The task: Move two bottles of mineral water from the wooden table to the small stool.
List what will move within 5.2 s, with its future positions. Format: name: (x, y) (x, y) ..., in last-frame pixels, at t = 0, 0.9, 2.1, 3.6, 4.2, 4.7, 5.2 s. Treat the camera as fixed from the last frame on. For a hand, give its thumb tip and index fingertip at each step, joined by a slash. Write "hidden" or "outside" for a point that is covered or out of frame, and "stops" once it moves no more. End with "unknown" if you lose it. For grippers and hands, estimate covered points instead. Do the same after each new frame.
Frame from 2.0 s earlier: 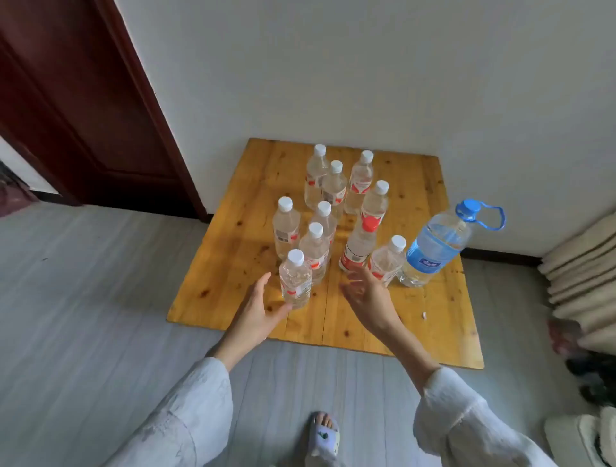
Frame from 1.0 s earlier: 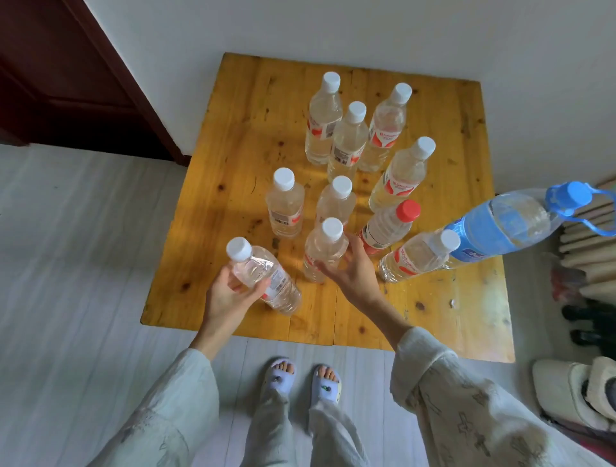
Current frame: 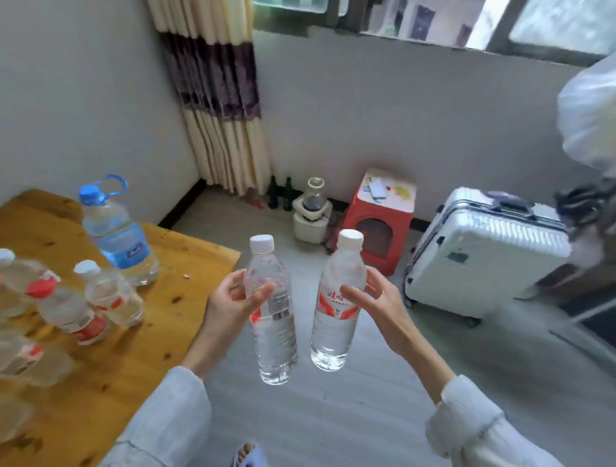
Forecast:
white-capped water bottle: (270, 313) outside outside outside outside outside outside
white-capped water bottle: (338, 302) outside hidden outside outside outside outside
left hand: (275, 288)/(256, 269) outside unknown
right hand: (338, 289)/(340, 269) outside unknown

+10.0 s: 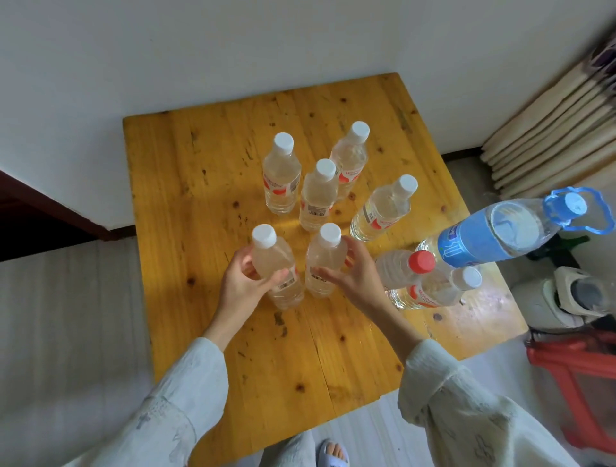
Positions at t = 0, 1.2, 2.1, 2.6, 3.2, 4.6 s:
white-capped water bottle: (276, 267) outside hidden hidden hidden hidden
white-capped water bottle: (325, 260) outside hidden hidden hidden hidden
left hand: (286, 272)/(262, 243) outside unknown
right hand: (311, 270)/(335, 236) outside unknown

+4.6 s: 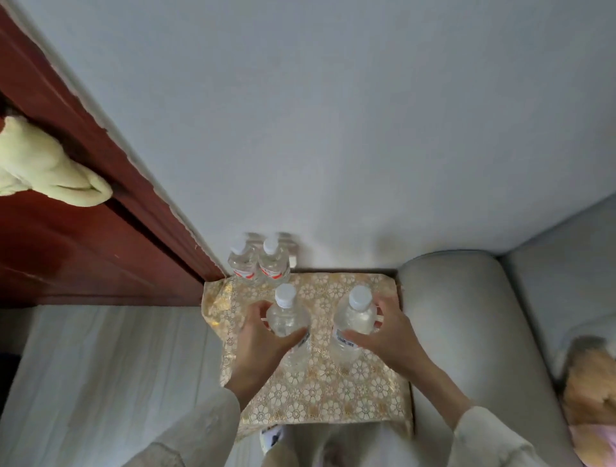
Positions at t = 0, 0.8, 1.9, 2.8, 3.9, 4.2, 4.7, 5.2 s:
white-capped water bottle: (289, 325) (310, 260) hidden hidden hidden hidden hidden hidden
white-capped water bottle: (353, 324) (340, 267) (343, 259) stops
left hand: (308, 330)/(274, 302) (329, 267)/(301, 249) (185, 313)/(180, 292) unknown
right hand: (340, 332)/(359, 295) (335, 277)/(344, 248) (210, 286)/(212, 273) unknown

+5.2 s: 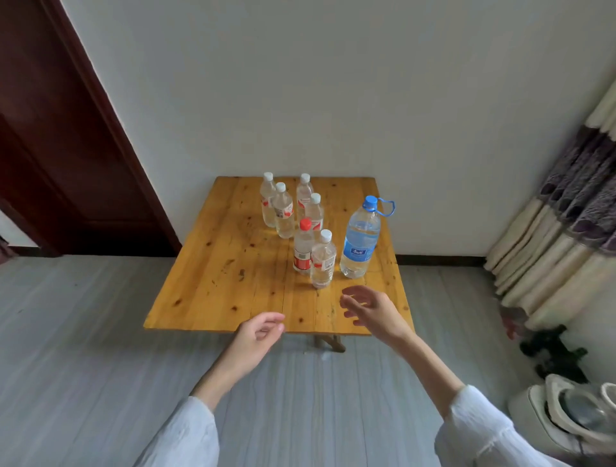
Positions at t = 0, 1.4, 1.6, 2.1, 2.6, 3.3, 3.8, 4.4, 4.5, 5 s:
red-capped water bottle: (303, 246) (345, 274) (395, 324) hidden hidden hidden hidden hidden hidden hidden
white-capped water bottle: (322, 260) (373, 290) (429, 359) hidden hidden hidden hidden hidden hidden hidden
left hand: (282, 324)/(289, 317) (356, 273)/(364, 259) (403, 331)/(415, 314) unknown
right hand: (340, 294)/(339, 292) (374, 278)/(385, 271) (433, 355)/(449, 348) unknown

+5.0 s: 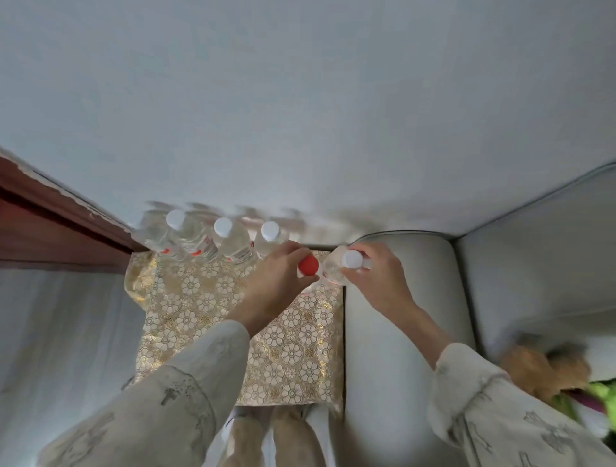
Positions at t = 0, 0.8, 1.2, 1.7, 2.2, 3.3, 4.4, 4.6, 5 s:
white-capped water bottle: (233, 241) (233, 241) (235, 236) (237, 230) (224, 232) hidden hidden hidden hidden
white-capped water bottle: (270, 241) (270, 241) (270, 241) (262, 240) (257, 237) hidden hidden hidden hidden
red-capped water bottle: (306, 268) (310, 227) (306, 224) (306, 224) (306, 224) hidden hidden hidden hidden
white-capped water bottle: (340, 266) (336, 233) (335, 229) (335, 229) (335, 229) hidden hidden hidden hidden
left hand: (317, 279)/(309, 253) (311, 237)/(303, 207) (267, 243)/(257, 208) (235, 228)/(223, 211) (212, 246)/(198, 218) unknown
right hand: (343, 271)/(346, 253) (335, 236)/(342, 214) (327, 232)/(338, 217) (265, 226)/(263, 217) (254, 231)/(262, 205) unknown

